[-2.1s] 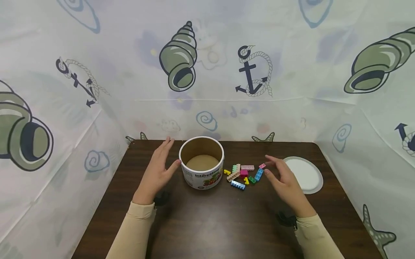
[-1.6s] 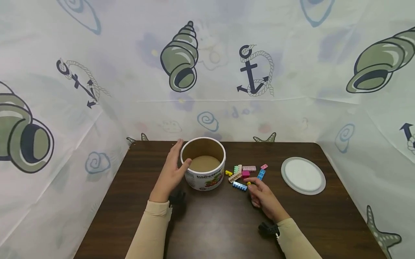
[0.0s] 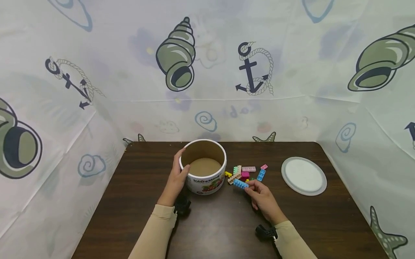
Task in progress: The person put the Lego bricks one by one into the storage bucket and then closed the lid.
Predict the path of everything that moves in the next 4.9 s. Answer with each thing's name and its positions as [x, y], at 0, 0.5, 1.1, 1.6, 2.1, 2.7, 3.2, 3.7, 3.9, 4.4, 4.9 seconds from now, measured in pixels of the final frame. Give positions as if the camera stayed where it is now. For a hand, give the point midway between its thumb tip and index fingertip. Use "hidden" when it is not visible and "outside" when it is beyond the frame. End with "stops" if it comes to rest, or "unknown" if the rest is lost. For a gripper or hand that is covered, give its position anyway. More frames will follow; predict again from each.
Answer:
long blue Lego brick: [241, 184] [253, 166] [223, 141] [207, 146] [197, 167] stops
right hand: [240, 186] [251, 169] [224, 142] [204, 143] [213, 142] [228, 155] [244, 169] [255, 180] [255, 181] [252, 184] [253, 188]

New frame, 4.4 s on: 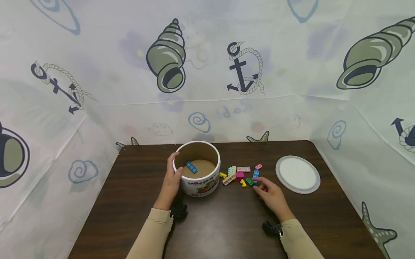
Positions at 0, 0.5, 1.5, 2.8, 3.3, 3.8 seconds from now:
dark green Lego brick: [250, 181] [253, 186] [254, 185] [218, 159] [207, 155] [210, 170]
right hand: [247, 183] [248, 187] [250, 183] [215, 159] [203, 155] [210, 156]

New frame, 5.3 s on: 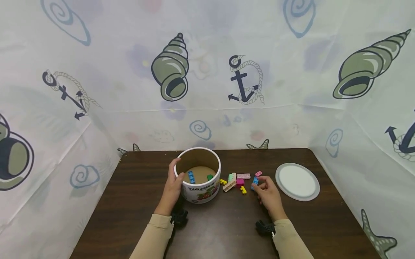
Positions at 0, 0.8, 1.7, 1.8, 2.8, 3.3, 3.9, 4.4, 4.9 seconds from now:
long blue Lego brick: [255, 181] [254, 186] [254, 185] [254, 185] [257, 179] [249, 170] [217, 160] [208, 161] hidden
right hand: [249, 181] [245, 186] [249, 186] [249, 186] [253, 180] [247, 169] [217, 157] [208, 156] [215, 156]

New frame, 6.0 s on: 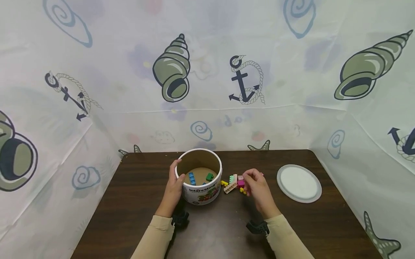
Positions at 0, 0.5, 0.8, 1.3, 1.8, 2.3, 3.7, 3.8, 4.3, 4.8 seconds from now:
small yellow Lego brick: [243, 191] [243, 191] [243, 191] [243, 191] [243, 190] [244, 191] [252, 186] [253, 186] [252, 188] [249, 188]
right hand: [238, 175] [245, 183] [247, 185] [243, 188] [240, 190] [239, 192] [245, 185] [246, 185] [242, 186] [241, 186]

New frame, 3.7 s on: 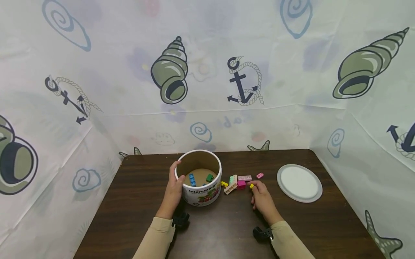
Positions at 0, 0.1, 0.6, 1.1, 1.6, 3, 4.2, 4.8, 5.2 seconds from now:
small yellow Lego brick: [252, 186] [253, 187] [252, 188] [249, 189] [239, 175] hidden hidden hidden hidden
right hand: [245, 185] [246, 186] [242, 187] [241, 187] [234, 175] [222, 171] [259, 173] [253, 175] [250, 180]

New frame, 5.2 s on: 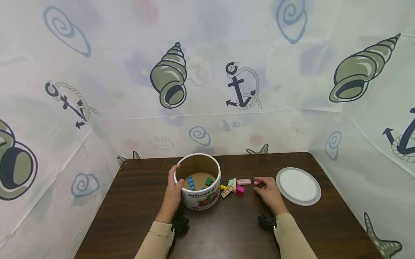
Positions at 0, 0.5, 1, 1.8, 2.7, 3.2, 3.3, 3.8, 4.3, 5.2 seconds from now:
small pink Lego brick: [257, 183] [256, 185] [255, 186] [260, 180] [258, 184] [257, 173] [254, 172] [231, 164] [213, 164] [200, 183]
right hand: [249, 183] [248, 186] [247, 186] [252, 179] [251, 180] [252, 172] [249, 171] [228, 162] [209, 164] [227, 170]

